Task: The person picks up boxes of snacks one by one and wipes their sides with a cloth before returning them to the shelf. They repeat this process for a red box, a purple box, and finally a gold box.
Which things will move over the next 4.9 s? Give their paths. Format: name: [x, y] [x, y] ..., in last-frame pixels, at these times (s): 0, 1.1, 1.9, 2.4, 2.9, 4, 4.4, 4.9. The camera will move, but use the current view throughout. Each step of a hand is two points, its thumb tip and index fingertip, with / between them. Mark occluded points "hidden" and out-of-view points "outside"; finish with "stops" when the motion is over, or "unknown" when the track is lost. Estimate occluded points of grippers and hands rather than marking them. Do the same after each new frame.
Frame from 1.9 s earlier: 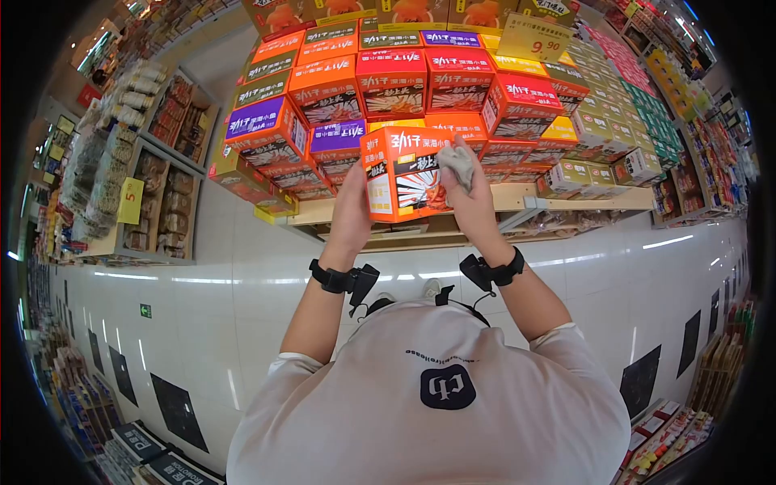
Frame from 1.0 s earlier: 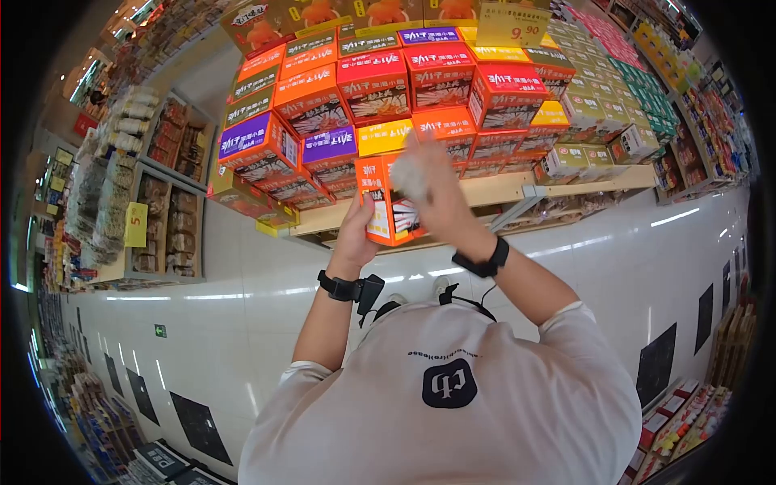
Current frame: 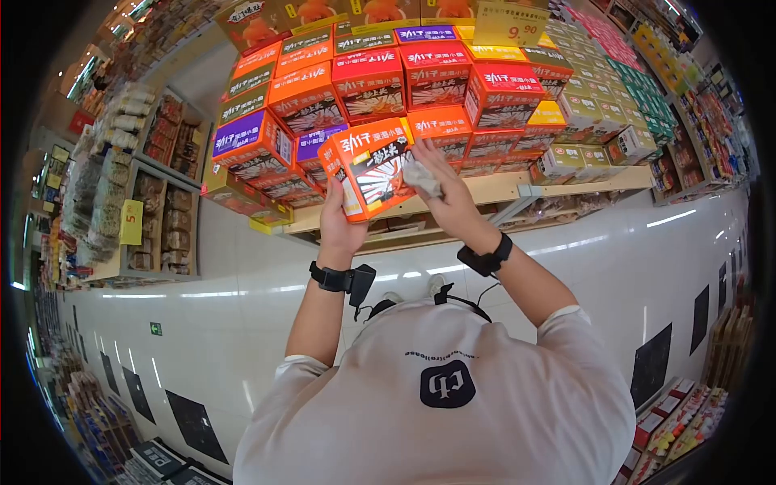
orange-red snack box with yellow top: [373, 167] [410, 194] [394, 198] [415, 171] [397, 180] [377, 171] [370, 106] [377, 106]
grey-white cloth: [420, 176] [443, 163] [401, 172] [378, 204] [468, 124] [452, 152] [429, 122] [428, 119]
left hand: [327, 178]/[350, 160] [396, 220]/[363, 158] [407, 217]/[378, 174] [400, 214]/[372, 174] [403, 212]/[366, 164] [357, 180]/[338, 158] [362, 139]/[338, 111] [369, 138]/[347, 112]
right hand: [419, 189]/[413, 149] [421, 176]/[425, 144] [404, 176]/[395, 133] [381, 203]/[369, 169] [436, 138]/[438, 120] [438, 155]/[450, 124] [398, 132]/[411, 95] [401, 127]/[415, 98]

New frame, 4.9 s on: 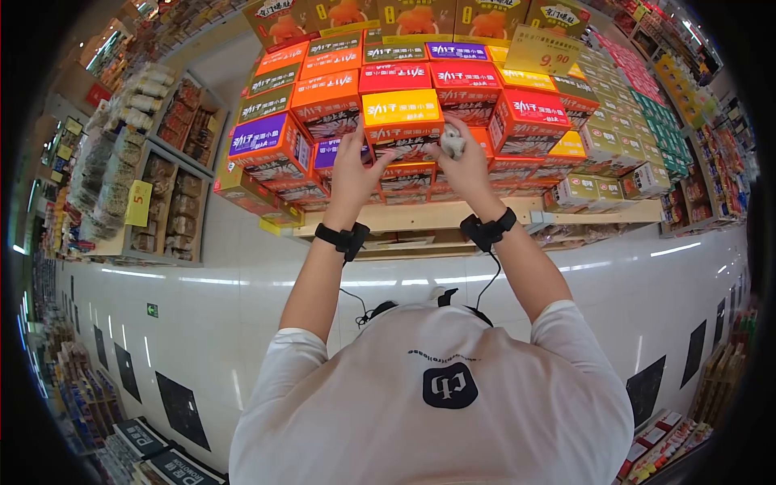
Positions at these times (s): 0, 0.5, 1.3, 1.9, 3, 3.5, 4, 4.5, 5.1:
grey-white cloth: [452, 142] [476, 254] [444, 331] hidden hidden hidden hidden [388, 263] [276, 181]
left hand: [391, 154]/[371, 125] [341, 262]/[331, 251] [293, 353]/[292, 351] [259, 347]/[261, 349] [284, 323]/[286, 326] [280, 324]/[282, 327] [273, 323]/[277, 327] [238, 280]/[238, 278] [253, 171]/[225, 150]
right hand: [424, 147]/[441, 119] [469, 265]/[480, 236] [433, 325]/[443, 329] [418, 346]/[424, 353] [448, 352]/[451, 353] [455, 332]/[454, 329] [433, 325]/[436, 323] [391, 273]/[392, 251] [269, 182]/[271, 161]

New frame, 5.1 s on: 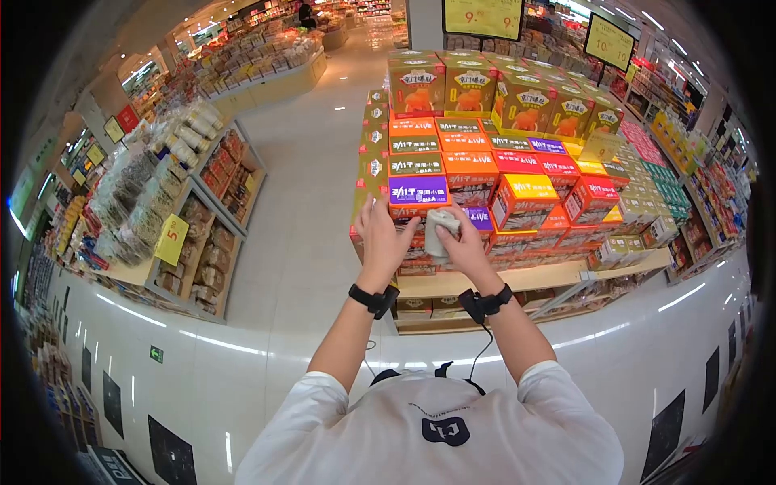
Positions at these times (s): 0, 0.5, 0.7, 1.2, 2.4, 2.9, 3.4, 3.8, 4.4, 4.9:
orange snack box with purple top: [418, 199] [438, 226] [444, 248] [425, 276] [421, 277] [432, 279] [426, 283] [421, 282] [421, 274] [415, 269]
grey-white cloth: [440, 232] [476, 267] [507, 249] [431, 262] [446, 252] [477, 251] [450, 249] [428, 272] [427, 281] [440, 259]
left hand: [416, 220]/[387, 194] [442, 254]/[401, 201] [446, 273]/[415, 228] [439, 298]/[415, 258] [430, 298]/[401, 264] [400, 268]/[404, 257] [411, 273]/[411, 256] [403, 270]/[402, 254] [395, 263]/[401, 248] [390, 258]/[399, 245]
right hand: [434, 232]/[435, 214] [471, 267]/[475, 243] [494, 251]/[502, 227] [432, 272]/[428, 244] [443, 261]/[440, 242] [468, 247]/[468, 236] [446, 259]/[450, 231] [427, 278]/[427, 252] [424, 291]/[417, 265] [440, 271]/[440, 238]

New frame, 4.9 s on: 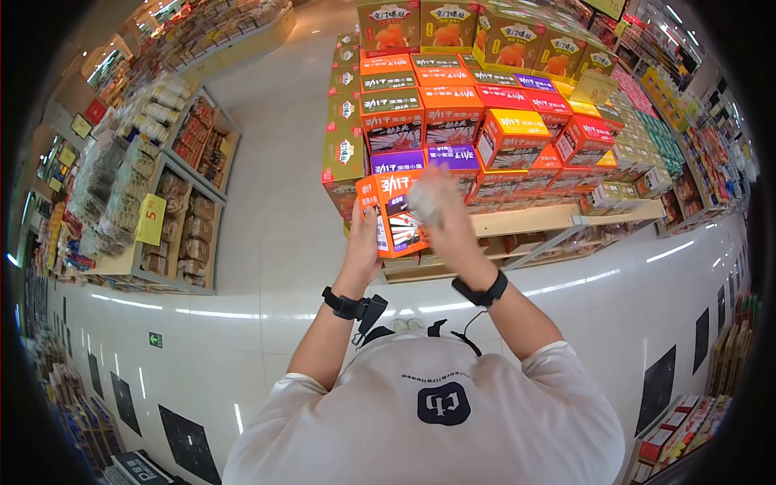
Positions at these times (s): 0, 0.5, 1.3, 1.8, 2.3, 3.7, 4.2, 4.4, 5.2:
orange snack box with purple top: [396, 215] [396, 200] [425, 211] [422, 216] [424, 226] [413, 225] [411, 219] [413, 215] [403, 194]
grey-white cloth: [423, 201] [445, 198] [450, 196] [452, 205] [473, 225] [405, 230] [437, 208] [443, 202] [451, 230]
left hand: [368, 204]/[376, 190] [358, 198]/[367, 182] [401, 192]/[410, 187] [399, 202]/[413, 198] [390, 202]/[420, 207] [393, 213]/[397, 206] [389, 208]/[395, 204] [384, 200]/[394, 198] [356, 190]/[380, 184]
right hand: [424, 215]/[421, 178] [437, 204]/[442, 176] [454, 204]/[457, 169] [444, 223]/[436, 192] [450, 243]/[456, 199] [410, 234]/[398, 208] [440, 216]/[435, 183] [434, 225]/[428, 190] [458, 232]/[444, 204]

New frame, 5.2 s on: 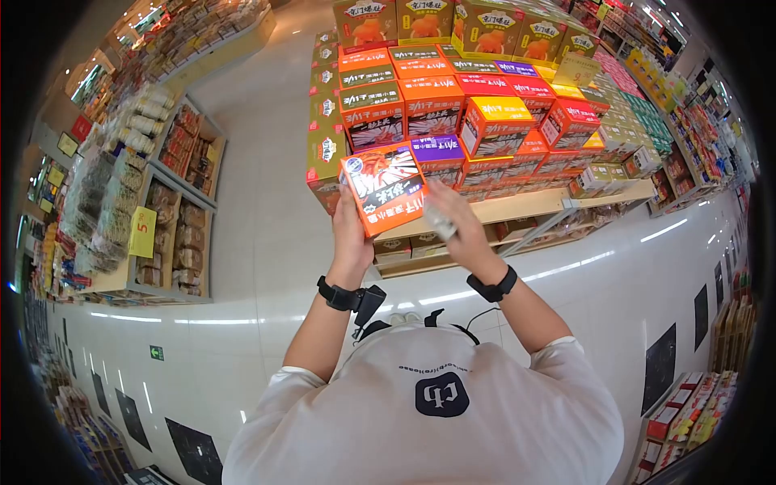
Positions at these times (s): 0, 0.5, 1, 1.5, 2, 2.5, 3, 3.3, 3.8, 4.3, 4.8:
orange snack box with purple top: [387, 188] [402, 193] [408, 199] [404, 220] [430, 202] [407, 191] [406, 210] [410, 220] [402, 225] [409, 192] [383, 134]
grey-white cloth: [438, 221] [450, 239] [469, 203] [417, 205] [403, 222] [460, 210] [439, 218] [444, 184] [421, 208] [449, 204] [425, 146]
left hand: [340, 187]/[364, 179] [368, 187]/[398, 187] [405, 225]/[367, 183] [427, 234]/[393, 195] [419, 234]/[395, 196] [391, 217]/[359, 192] [416, 239]/[401, 182] [410, 240]/[399, 194] [411, 242]/[400, 195] [411, 224]/[415, 155] [379, 152]/[358, 117]
right hand: [445, 222]/[429, 194] [440, 232]/[445, 219] [449, 217]/[460, 185] [413, 210]/[411, 181] [410, 211]/[404, 177] [464, 200]/[453, 183] [421, 231]/[431, 199] [432, 180]/[435, 165] [413, 206]/[407, 182] [426, 223]/[429, 164] [400, 162]/[409, 118]

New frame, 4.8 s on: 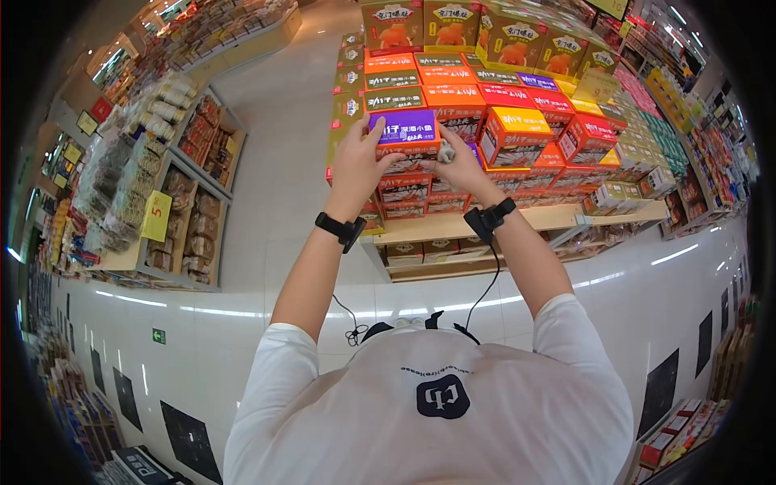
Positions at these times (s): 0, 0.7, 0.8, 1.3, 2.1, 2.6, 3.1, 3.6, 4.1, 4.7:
gold snack box: [336, 159] [336, 159] [336, 159] [336, 159] [336, 159] [336, 159] [336, 159] [336, 159] [342, 157] [308, 160]
grey-white cloth: [445, 152] [446, 151] [453, 155] [467, 321] [370, 318] [360, 289] [321, 287] [314, 245] [341, 194] [284, 202]
left hand: [400, 155]/[381, 118] [400, 151]/[377, 112] [393, 157]/[370, 119] [313, 331]/[310, 325] [233, 314]/[235, 316] [243, 252]/[244, 255] [274, 192]/[274, 195] [306, 147]/[316, 139] [320, 148]/[338, 128] [298, 160]/[317, 111]
right hand: [420, 166]/[431, 124] [421, 161]/[437, 133] [429, 163]/[448, 136] [460, 325]/[467, 316] [361, 319]/[372, 318] [345, 290]/[369, 291] [314, 287]/[324, 287] [309, 231]/[329, 240] [328, 180]/[373, 177] [284, 183]/[320, 173]

